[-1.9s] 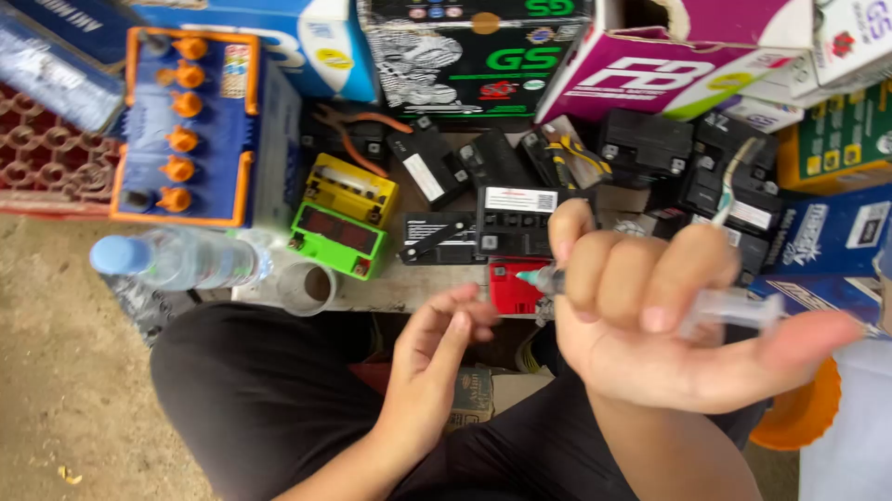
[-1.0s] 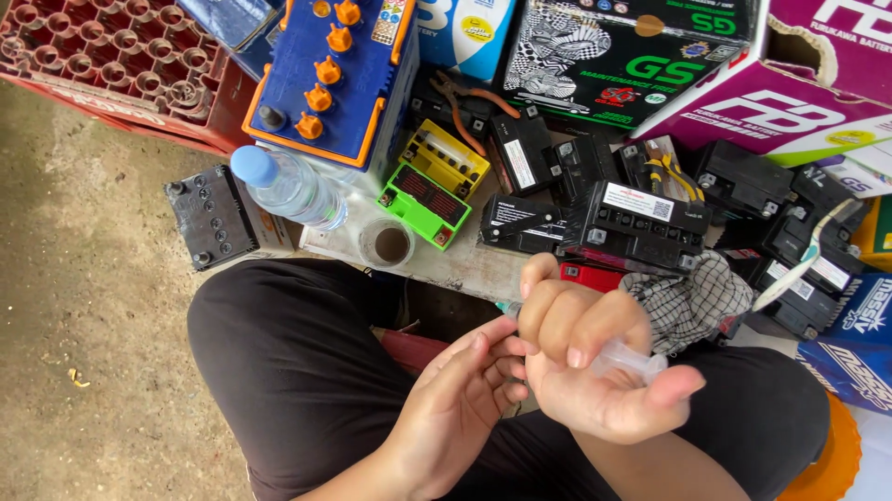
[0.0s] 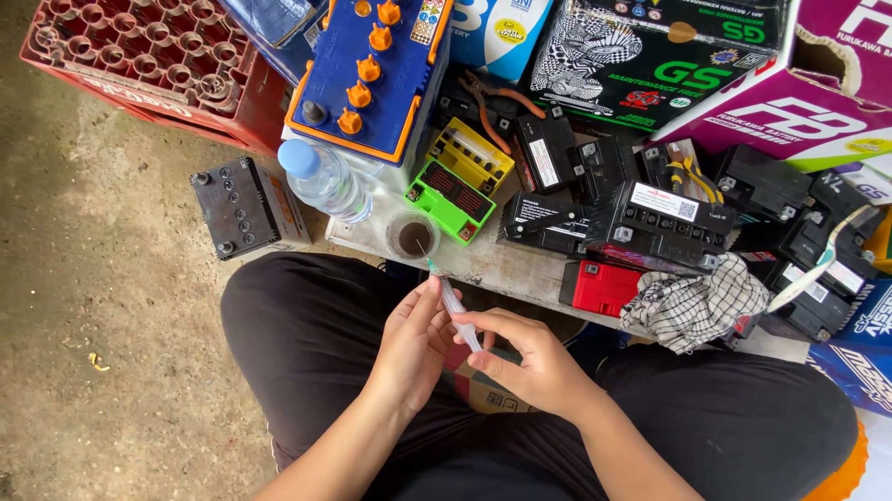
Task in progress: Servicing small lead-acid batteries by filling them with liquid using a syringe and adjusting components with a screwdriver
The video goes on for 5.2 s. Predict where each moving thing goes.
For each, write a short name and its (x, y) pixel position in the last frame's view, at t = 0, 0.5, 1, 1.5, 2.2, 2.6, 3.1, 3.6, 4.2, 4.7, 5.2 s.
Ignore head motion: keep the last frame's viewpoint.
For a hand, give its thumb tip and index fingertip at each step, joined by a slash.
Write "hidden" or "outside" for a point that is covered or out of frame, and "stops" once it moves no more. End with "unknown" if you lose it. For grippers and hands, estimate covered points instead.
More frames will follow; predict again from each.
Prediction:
clear syringe with green needle hub: (456, 309) (447, 302) (498, 329) (748, 383) outside (888, 212) (855, 182) (847, 210) (810, 233) (789, 242) (767, 256)
left hand: (429, 282)/(452, 295) (433, 279)/(446, 292) (467, 304)/(485, 302) (539, 365)/(546, 350) (645, 292)/(635, 219) (658, 269)/(669, 166) (650, 270)/(660, 183) (656, 268)/(663, 180) stops
right hand: (469, 365)/(453, 323) (448, 346)/(447, 319) (499, 372)/(507, 350) (750, 456)/(794, 423) outside outside outside outside (854, 256)/(874, 197) (798, 262)/(830, 209) (756, 268)/(780, 218)

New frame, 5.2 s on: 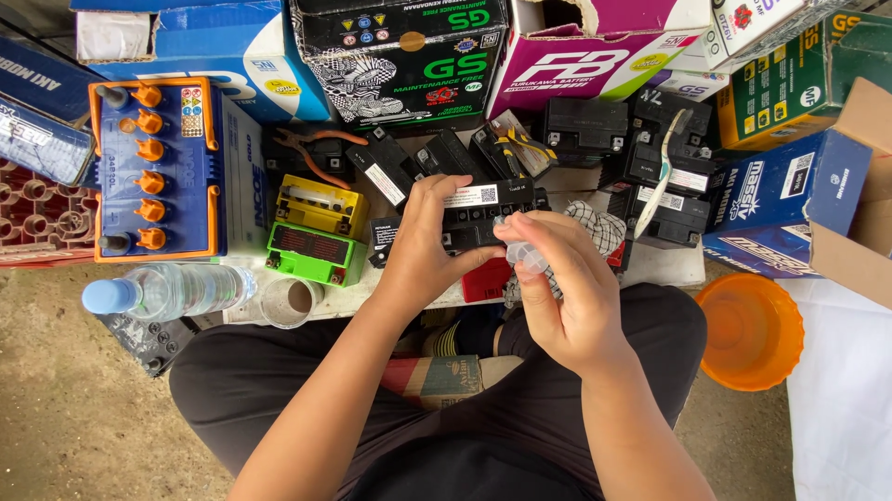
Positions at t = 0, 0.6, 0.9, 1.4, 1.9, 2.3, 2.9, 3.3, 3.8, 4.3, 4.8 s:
clear syringe with green needle hub: (520, 248) (533, 243) (541, 236) (536, 233) (554, 216) (562, 208) (543, 196) (539, 194) (540, 190) (539, 189) (540, 182)
left hand: (501, 254)/(468, 179) (504, 254)/(470, 179) (506, 251)/(470, 176) (507, 252)/(471, 176) (507, 251)/(471, 176) (507, 251)/(471, 176) (504, 254)/(472, 176) (506, 231)/(505, 174) (509, 214)/(520, 193) stops
right hand: (520, 259)/(513, 211) (541, 259)/(533, 215) (555, 254)/(545, 213) (559, 254)/(548, 209) (580, 230)/(585, 188) (605, 213)/(605, 175) (573, 188)/(572, 160) (561, 184)/(557, 160) (561, 181)/(558, 158) (554, 174)/(558, 155) (553, 160)/(558, 144)

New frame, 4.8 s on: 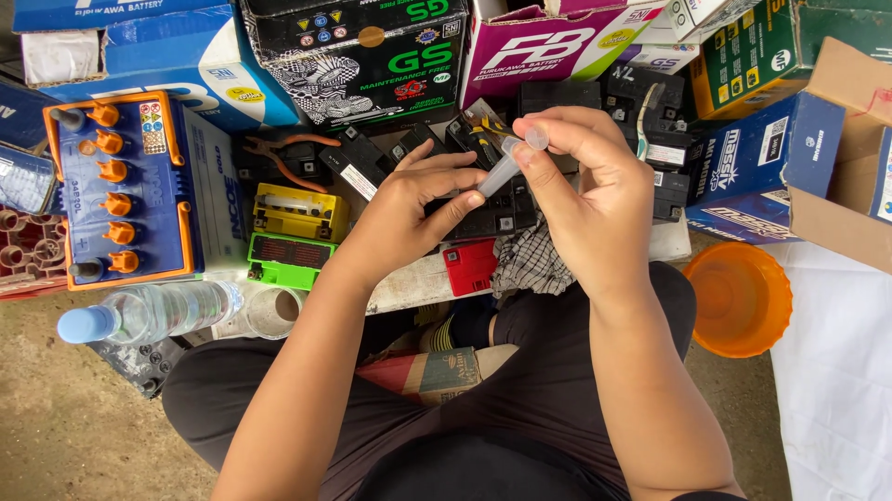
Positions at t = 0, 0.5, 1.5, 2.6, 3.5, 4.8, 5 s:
clear syringe with green needle hub: (505, 168) (505, 162) (561, 147) (341, 381) (323, 374) (486, 293) (527, 272)
left hand: (478, 196)/(489, 181) (475, 202)/(484, 181) (459, 201)/(453, 146) (303, 370)/(337, 350) (292, 365)/(332, 347) (396, 270)/(392, 247) (399, 259)/(395, 237)
right hand: (512, 145)/(516, 128) (518, 147)/(521, 120) (590, 130)/(569, 87) (370, 415)/(348, 368) (349, 411)/(341, 380) (474, 334)/(475, 305) (516, 311)/(518, 289)

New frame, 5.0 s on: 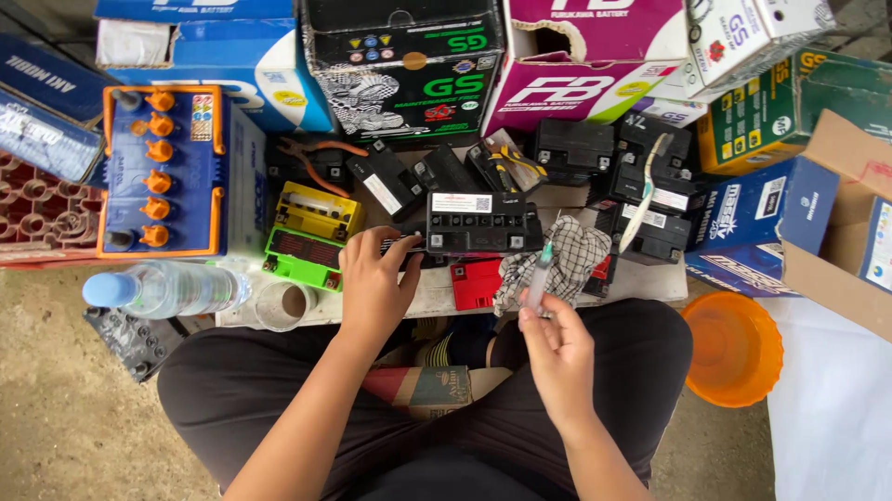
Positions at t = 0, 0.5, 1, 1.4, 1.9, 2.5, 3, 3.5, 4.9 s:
clear syringe with green needle hub: (538, 281) (550, 245) (536, 235) stops
left hand: (416, 257)/(415, 235) (420, 252)/(418, 243) (415, 239)/(413, 232) (467, 220)/(464, 210) (488, 215)/(485, 207) (469, 218)/(482, 207) (473, 226)/(487, 212) (471, 229)/(493, 215) (485, 246)/(470, 183)
right hand: (524, 317)/(527, 297) (542, 272)/(555, 248) (532, 256)/(546, 233) (534, 251)/(543, 232) (536, 251)/(546, 229) (536, 253)/(547, 230) (537, 251)/(548, 228) (535, 251)/(547, 227) (530, 249)/(540, 229)

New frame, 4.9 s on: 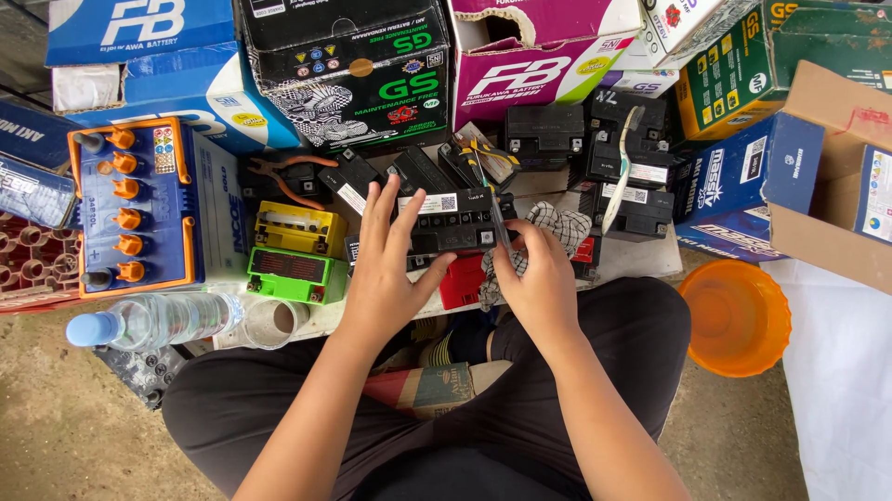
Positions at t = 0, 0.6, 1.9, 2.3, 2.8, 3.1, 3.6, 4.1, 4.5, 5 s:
clear syringe with green needle hub: (500, 230) (498, 224) (522, 198) (421, 278) (334, 264) (300, 242) (296, 231) (291, 233) (287, 243) (287, 243)
yellow and grey cutting pliers: (481, 154) (481, 154) (481, 154) (481, 154) (481, 154) (481, 154) (481, 154) (480, 158) (493, 128) (466, 252)
left hand: (451, 250)/(423, 190) (453, 256)/(420, 197) (440, 295)/(394, 256) (421, 317)/(415, 278) (335, 285)/(334, 271) (301, 249)/(290, 236) (291, 231)/(288, 219) (302, 230)/(279, 213) (307, 245)/(277, 219) (443, 329)/(436, 274)
right hand: (500, 247)/(508, 227) (500, 240)/(504, 225) (519, 221)/(537, 190) (423, 310)/(437, 267) (405, 321)/(404, 281) (532, 209)/(533, 186) (495, 175)/(491, 147) (495, 168)/(491, 148) (509, 132)/(506, 116) (485, 263)/(494, 236)

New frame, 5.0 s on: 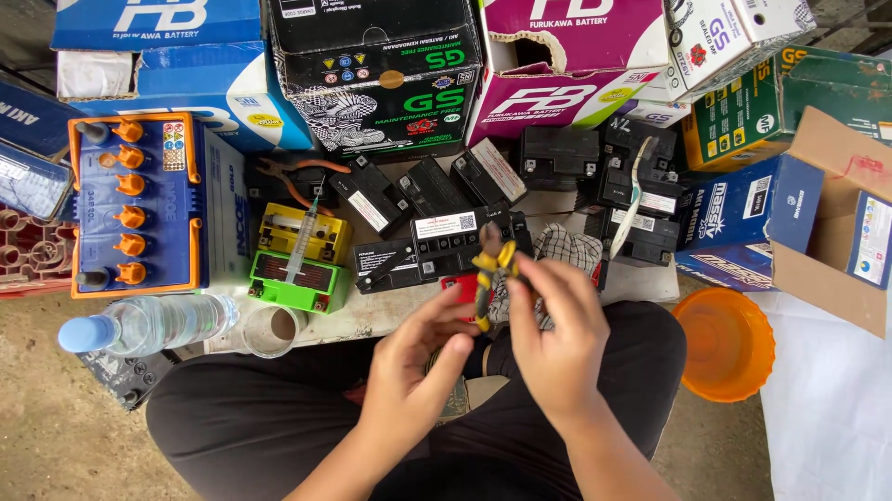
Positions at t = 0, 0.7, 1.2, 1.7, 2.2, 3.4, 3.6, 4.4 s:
yellow and grey cutting pliers: (495, 271) (487, 292) (524, 302) (534, 267) (521, 232) (516, 230) (518, 231) (515, 244)
left hand: (467, 348)/(460, 291) (468, 335)/(481, 304) (501, 344)/(516, 321) (423, 269)/(416, 249) (425, 248)/(427, 213) (430, 247)/(431, 214) (430, 245)/(437, 214) (429, 259)/(462, 236)
right hand: (511, 283)/(525, 257) (499, 335)/(535, 280) (548, 311)/(534, 276) (563, 248)/(531, 238) (526, 213)/(518, 205) (523, 193)/(504, 209) (524, 192)/(508, 207) (529, 217)/(513, 225)

